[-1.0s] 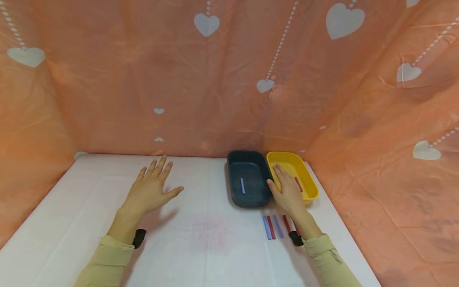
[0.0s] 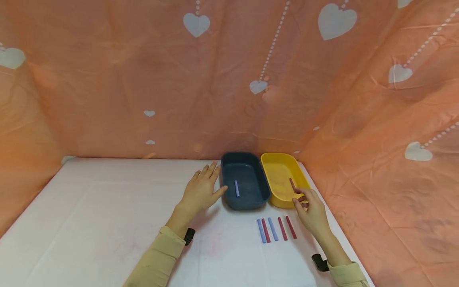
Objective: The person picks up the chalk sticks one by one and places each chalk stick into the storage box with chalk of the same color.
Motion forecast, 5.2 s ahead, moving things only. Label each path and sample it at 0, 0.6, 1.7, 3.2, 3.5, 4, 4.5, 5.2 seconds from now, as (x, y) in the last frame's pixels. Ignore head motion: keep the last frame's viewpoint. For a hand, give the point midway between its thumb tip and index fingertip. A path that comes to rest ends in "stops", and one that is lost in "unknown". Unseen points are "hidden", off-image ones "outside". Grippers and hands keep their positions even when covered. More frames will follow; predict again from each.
red chalk stick: (291, 227) (291, 227) (291, 226) (287, 200) (285, 190) (283, 183) (279, 182) (273, 185)
left hand: (220, 177) (229, 187) unknown
right hand: (292, 195) (289, 213) (285, 222) (282, 194) (281, 184) (280, 177) (275, 176) (269, 181)

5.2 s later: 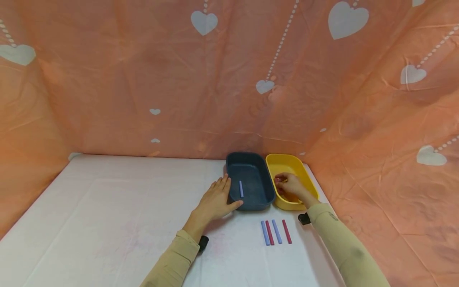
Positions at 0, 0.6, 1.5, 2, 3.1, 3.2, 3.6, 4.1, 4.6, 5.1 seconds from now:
right hand: (274, 182) (273, 183) (279, 180) (285, 182) (284, 218) (283, 219) (280, 224) (280, 225) (281, 225) (282, 220)

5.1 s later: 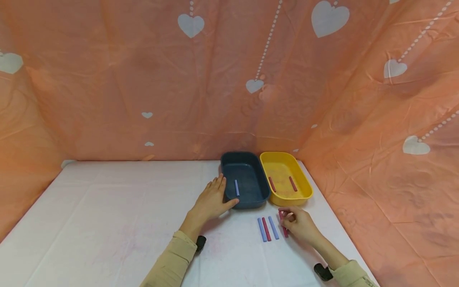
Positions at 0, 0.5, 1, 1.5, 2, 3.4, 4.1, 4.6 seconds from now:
red chalk stick: (283, 224) (283, 213) (284, 199) (285, 186) (283, 184) (275, 185) stops
right hand: (277, 217) (278, 207) (280, 192) (282, 180) (278, 179) (271, 182) stops

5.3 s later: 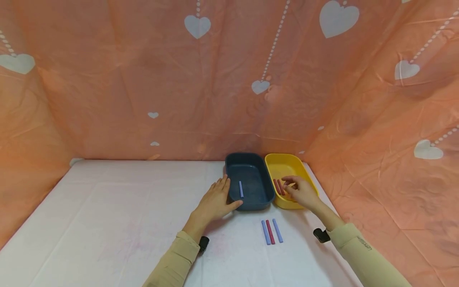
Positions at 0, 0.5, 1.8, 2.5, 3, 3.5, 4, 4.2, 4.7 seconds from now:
blue chalk stick: (278, 230) (278, 230) (278, 231) (278, 231) (278, 228) (273, 214) (265, 198) (263, 193) (255, 187)
right hand: (280, 184) (281, 195) (270, 224) (271, 225) (272, 221) (268, 208) (262, 191) (259, 186) (251, 181)

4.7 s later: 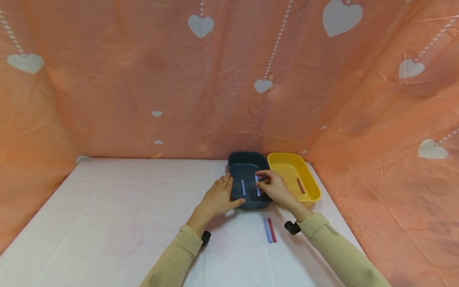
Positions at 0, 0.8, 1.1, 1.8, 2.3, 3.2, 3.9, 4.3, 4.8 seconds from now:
blue chalk stick: (257, 186) (250, 186) stops
right hand: (253, 180) (245, 180) (244, 182) (243, 183) (243, 182) (260, 187) (273, 208) (269, 221) (266, 225)

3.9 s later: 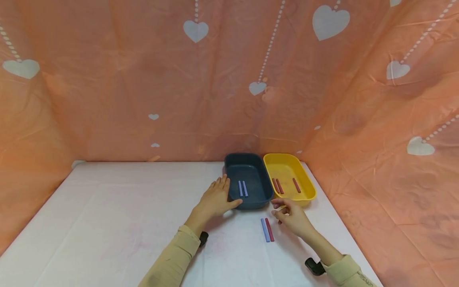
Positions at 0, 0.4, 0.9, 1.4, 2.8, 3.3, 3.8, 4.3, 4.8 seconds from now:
red chalk stick: (270, 230) (270, 230) (270, 230) (270, 229) (279, 210) (284, 194) (286, 184) stops
right hand: (269, 208) (266, 220) (264, 225) (264, 225) (276, 204) (280, 189) (283, 179) (284, 178) (282, 183)

